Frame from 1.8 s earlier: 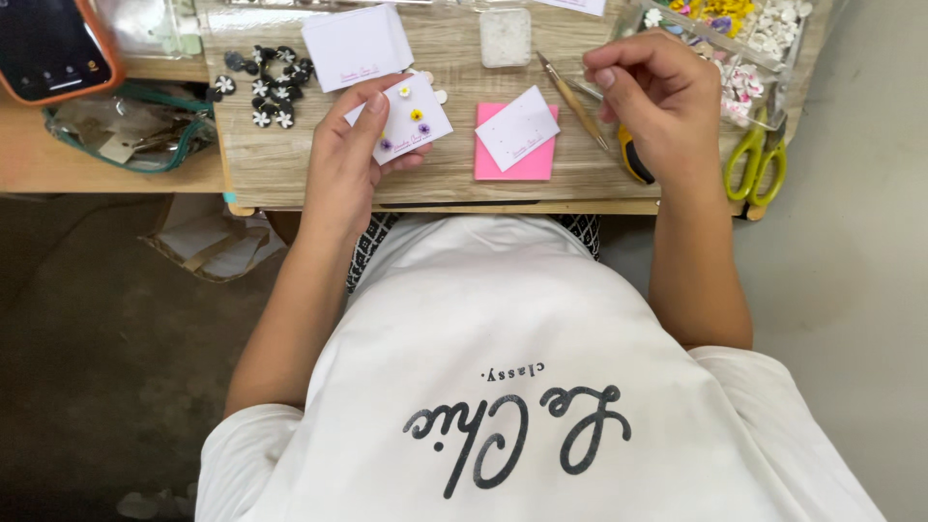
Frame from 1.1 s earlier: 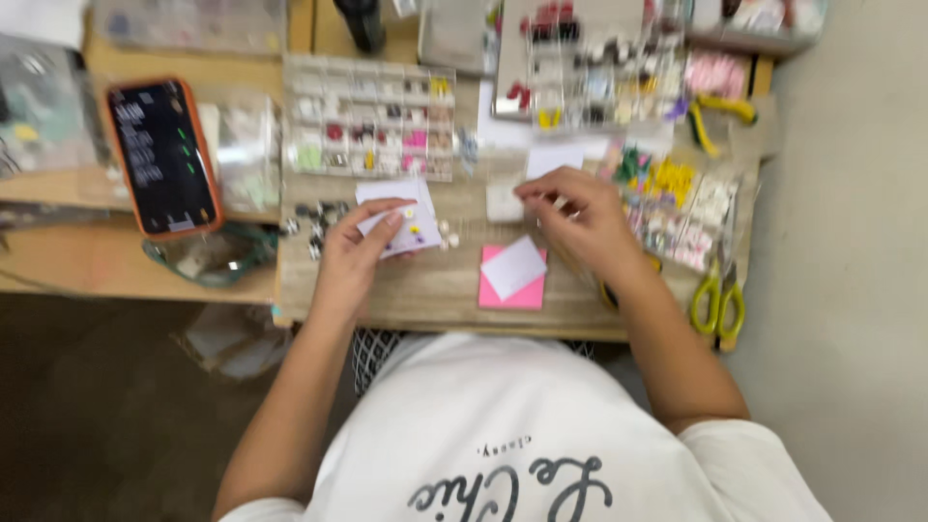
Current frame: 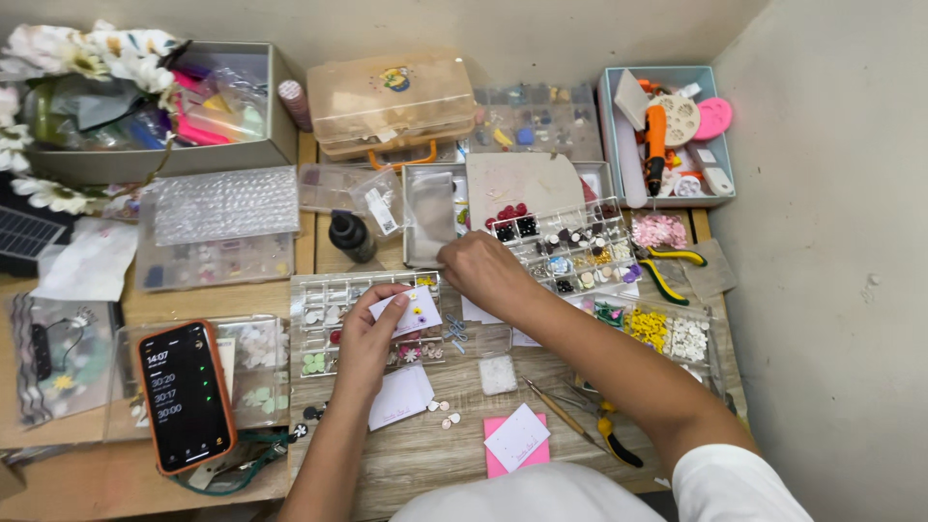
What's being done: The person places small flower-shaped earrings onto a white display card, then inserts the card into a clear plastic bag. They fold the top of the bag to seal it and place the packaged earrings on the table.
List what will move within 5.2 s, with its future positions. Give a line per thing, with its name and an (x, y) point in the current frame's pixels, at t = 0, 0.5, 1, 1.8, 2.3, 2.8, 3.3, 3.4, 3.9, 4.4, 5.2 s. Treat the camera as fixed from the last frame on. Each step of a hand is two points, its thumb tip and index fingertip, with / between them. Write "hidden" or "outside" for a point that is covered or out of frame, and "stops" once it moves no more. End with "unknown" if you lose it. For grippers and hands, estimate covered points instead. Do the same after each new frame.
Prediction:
white display card with flower earrings: (407, 310) (412, 348) (443, 405) (416, 455) (462, 447) (490, 411) (501, 399) (509, 398) (503, 400) (518, 409) (520, 397)
clear plastic bag: (432, 215) (455, 313) (451, 386) (434, 475) (419, 431) (399, 412) (412, 410) (428, 421) (440, 419) (467, 448) (466, 459)
left hand: (403, 298)/(409, 290) (413, 322)/(421, 321) (445, 381)/(451, 374) (406, 440)/(414, 428) (396, 444)/(379, 399) (395, 406)/(349, 362) (410, 410)/(387, 376) (413, 414)/(401, 385) (426, 425)/(370, 375) (445, 430)/(340, 384) (486, 420)/(484, 427)
right hand: (448, 268)/(451, 271) (468, 295)/(476, 298) (468, 423)/(475, 419) (457, 467)/(463, 453) (482, 438)/(485, 431) (507, 429)/(524, 415) (514, 420)/(533, 410) (519, 416)/(541, 405) (513, 424)/(535, 410) (528, 434)/(513, 404) (535, 413)/(550, 398)

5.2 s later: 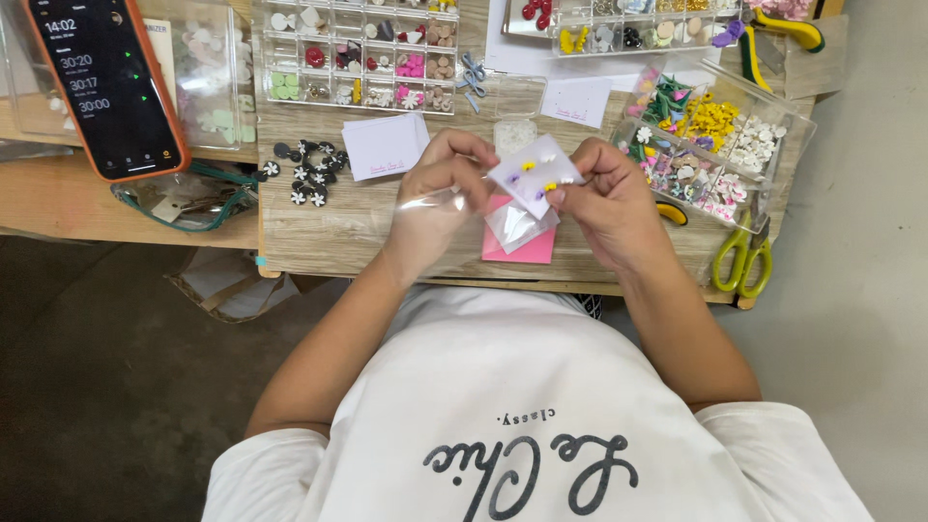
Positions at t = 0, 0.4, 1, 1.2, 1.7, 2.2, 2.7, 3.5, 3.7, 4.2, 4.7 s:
white display card with flower earrings: (536, 175) (552, 161) (574, 169) (572, 173) (552, 171) (542, 191) (540, 178) (542, 180) (548, 179) (540, 184) (538, 184)
clear plastic bag: (464, 225) (484, 190) (505, 161) (507, 161) (503, 165) (507, 169) (511, 165) (514, 169) (521, 173) stops
left hand: (495, 184)/(492, 190) (491, 182)/(506, 132) (484, 158)/(471, 112) (489, 160)/(479, 121) (493, 154)/(477, 126) (497, 162)/(482, 131) (498, 161)/(476, 130) (502, 167)/(487, 129) (487, 163)/(504, 147) (488, 164)/(490, 148) (494, 166)/(510, 152)
right hand: (550, 196)/(572, 182) (560, 183)/(588, 175) (586, 192)/(601, 185) (581, 195)/(597, 189) (559, 196)/(572, 191) (567, 202)/(578, 194) (569, 182)/(573, 174) (571, 184)/(578, 177) (576, 180)/(584, 173) (568, 189)/(573, 181) (564, 185)/(572, 179)

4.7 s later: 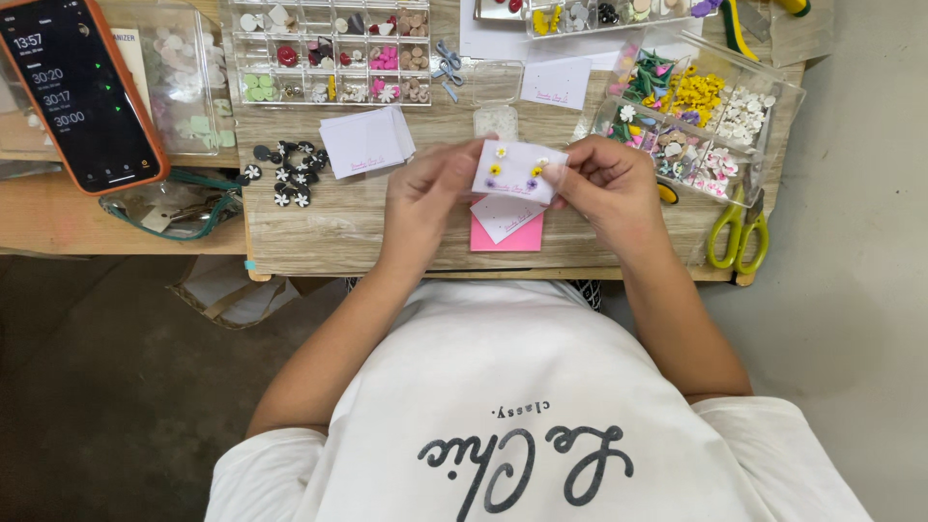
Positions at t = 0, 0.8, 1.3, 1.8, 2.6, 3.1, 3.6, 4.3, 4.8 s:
white display card with flower earrings: (518, 171) (514, 167) (507, 155) (521, 161) (526, 176) (456, 174) (499, 190) (491, 196) (490, 192)
clear plastic bag: (496, 167) (500, 162) (495, 151) (501, 151) (495, 182) (456, 174) (469, 182) stops
left hand: (470, 156)/(486, 140) (464, 152)/(473, 126) (447, 143)/(466, 124) (459, 154)/(480, 138) (508, 216)/(478, 106) (412, 146)/(438, 134) (465, 151)/(495, 149) (432, 144)/(468, 144) (423, 148)/(476, 143)
right hand: (546, 171)/(553, 165) (542, 166)/(560, 170) (552, 208)/(562, 162) (544, 195)/(555, 186) (568, 186)/(584, 190) (503, 236)/(495, 214) (521, 197)/(523, 173) (531, 200)/(532, 222) (527, 202)/(527, 207)

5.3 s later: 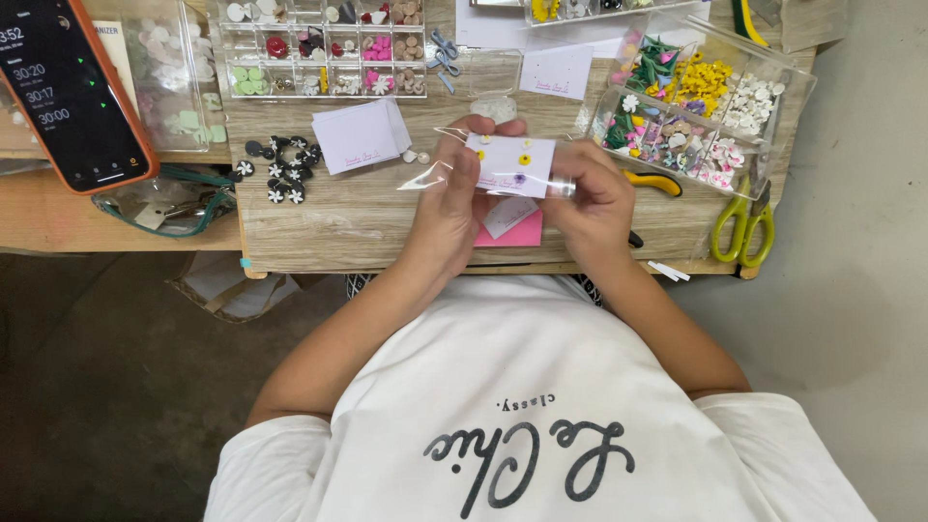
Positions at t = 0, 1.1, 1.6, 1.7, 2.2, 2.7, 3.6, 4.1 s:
white display card with flower earrings: (510, 165) (523, 176) (521, 173) (525, 168) (518, 169) (535, 129) (530, 184) (527, 192)
clear plastic bag: (490, 164) (507, 174) (511, 172) (510, 168) (509, 169) (524, 127) (516, 206) (504, 225)
left hand: (468, 151)/(489, 130) (483, 143)/(519, 151) (477, 138)/(524, 145) (476, 138)/(518, 144) (461, 144)/(527, 169) (528, 172)/(534, 225) (536, 187)/(530, 192) (530, 185)/(527, 188)
right hand: (532, 183)/(541, 170) (532, 197)/(533, 197) (535, 196)/(542, 195) (537, 190)/(552, 183) (545, 184)/(557, 177) (563, 148)/(573, 147) (559, 162)/(569, 175) (562, 175)/(566, 152)

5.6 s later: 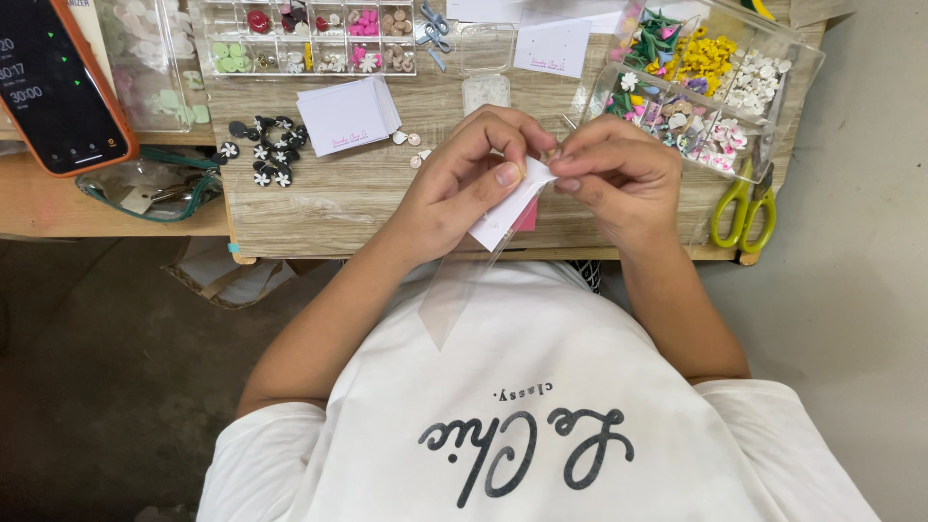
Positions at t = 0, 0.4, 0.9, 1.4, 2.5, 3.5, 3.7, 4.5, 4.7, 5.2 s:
white display card with flower earrings: (506, 202) (509, 214) (511, 217) (527, 155) (494, 157) (487, 205) (485, 203) (494, 235) (510, 189) (485, 115)
clear plastic bag: (483, 246) (493, 257) (500, 264) (514, 173) (491, 161) (475, 215) (470, 212) (484, 238) (500, 192) (482, 116)
left hand: (513, 167)/(525, 171) (523, 180)/(528, 181) (535, 192)/(526, 181) (536, 223)/(518, 126) (522, 174)/(488, 126) (490, 157)/(529, 219) (481, 139)/(536, 212) (517, 211)/(525, 250) (460, 167)/(514, 161) (408, 144)/(389, 54)
right hand: (557, 178)/(561, 166) (561, 178)/(565, 174) (572, 188)/(567, 172) (578, 170)/(579, 172) (520, 155)/(527, 137) (520, 190)/(521, 180) (531, 158)/(522, 145) (554, 241)/(522, 237) (591, 190)/(559, 169) (572, 166)/(535, 129)

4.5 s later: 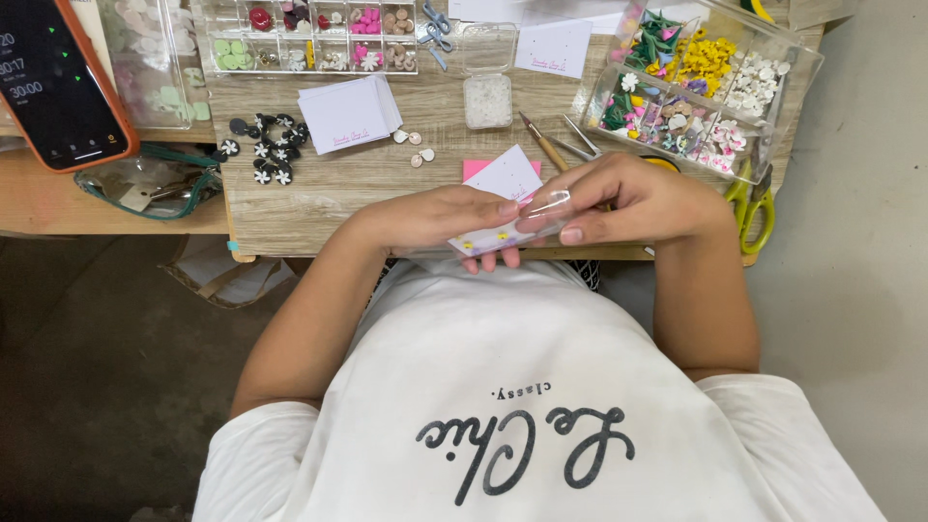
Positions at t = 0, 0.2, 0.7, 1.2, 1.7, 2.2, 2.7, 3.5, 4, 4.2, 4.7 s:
white display card with flower earrings: (496, 233) (512, 187) (488, 112) (456, 154) (431, 142) (430, 141) (427, 125) (421, 125) (346, 135) (330, 136) (328, 148)
clear plastic bag: (486, 236) (502, 190) (485, 114) (459, 157) (450, 152) (454, 158) (455, 150) (451, 150) (378, 156) (368, 156) (366, 161)
left hand: (519, 209)/(526, 248) (463, 164)/(515, 160) (411, 140)/(392, 51) (387, 105)/(418, 55) (396, 103)/(416, 64) (426, 105)/(405, 58) (463, 118)/(447, 70) (451, 114)/(439, 69) (376, 126)/(369, 88) (363, 128)/(358, 88) (321, 125)/(327, 96)
right hand: (556, 239)/(524, 235) (593, 188)/(561, 167) (574, 164)/(537, 128) (522, 219)/(488, 181) (503, 236)/(477, 179) (491, 243)/(473, 176) (483, 235)/(475, 164) (487, 204)/(472, 168) (421, 208)/(393, 179) (410, 204)/(385, 173) (412, 209)/(422, 243)

